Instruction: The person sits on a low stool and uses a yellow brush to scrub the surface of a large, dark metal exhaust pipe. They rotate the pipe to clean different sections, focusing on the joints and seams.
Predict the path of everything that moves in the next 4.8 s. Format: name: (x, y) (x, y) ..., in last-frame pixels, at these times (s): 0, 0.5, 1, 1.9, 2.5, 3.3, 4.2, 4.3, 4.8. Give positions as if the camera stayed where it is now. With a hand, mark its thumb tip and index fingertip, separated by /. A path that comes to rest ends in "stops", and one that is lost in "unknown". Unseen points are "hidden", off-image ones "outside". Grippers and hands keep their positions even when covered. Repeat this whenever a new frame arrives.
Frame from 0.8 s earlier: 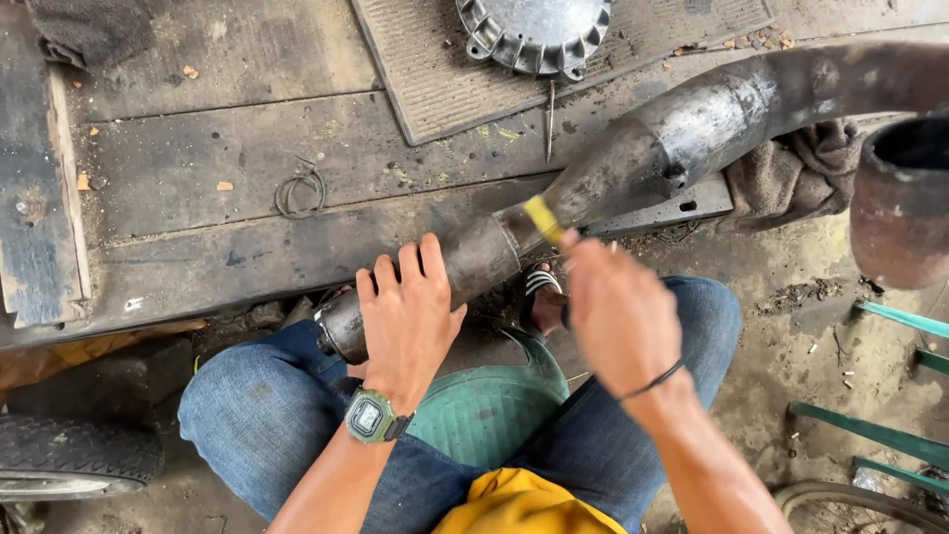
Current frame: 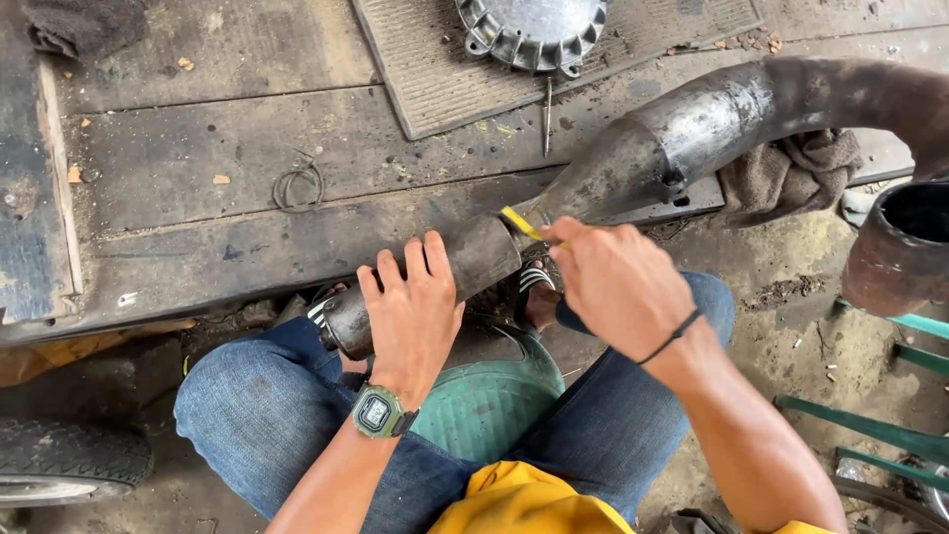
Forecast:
small yellow brush: (531, 230) (542, 223) (568, 211) (552, 217) (574, 235) (557, 246) (566, 217) (551, 228) (534, 251)
right hand: (574, 247)/(563, 252) (571, 257)/(569, 264) (579, 259)/(578, 257) (571, 261)/(567, 258) (571, 280)/(564, 274) (575, 280)/(570, 289) (573, 277)/(569, 274) (578, 274)/(572, 269) (569, 280)/(558, 267)

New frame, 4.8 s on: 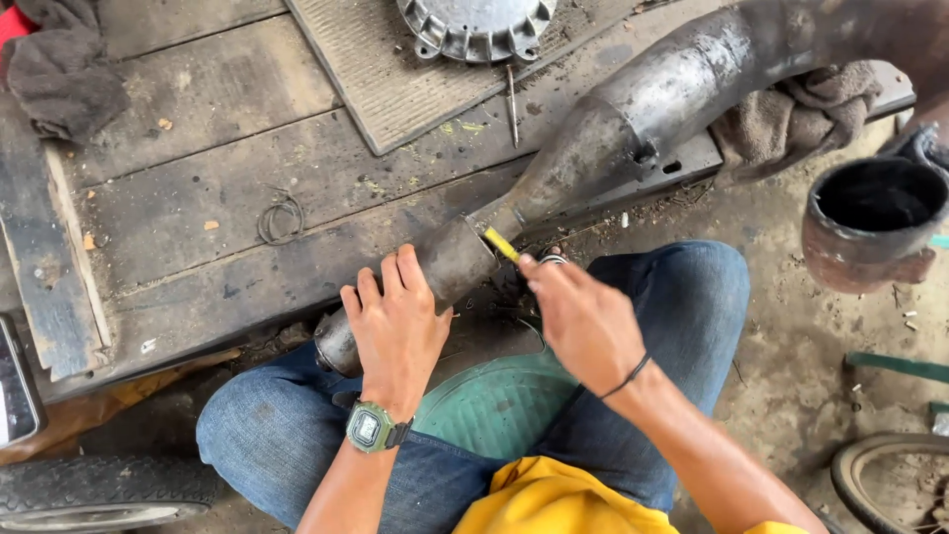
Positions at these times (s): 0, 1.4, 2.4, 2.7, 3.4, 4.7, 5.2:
large dark metal exhaust pipe: (620, 126) (593, 106) (584, 106) (584, 103) (581, 98) (587, 106) (583, 107)
small yellow brush: (506, 248) (506, 224) (540, 212) (502, 238) (494, 233) (498, 222) (506, 234)
left hand: (442, 317)/(404, 252) (460, 294)/(401, 240) (469, 288)/(399, 238) (468, 285)/(401, 237) (467, 284)/(400, 237) (458, 288)/(402, 236) (457, 289)/(402, 236)
right hand: (546, 272)/(534, 261) (525, 252)/(537, 282) (550, 258)/(542, 253) (543, 268)/(530, 261) (533, 260)/(528, 265) (528, 257)/(518, 256) (525, 257)/(515, 252)

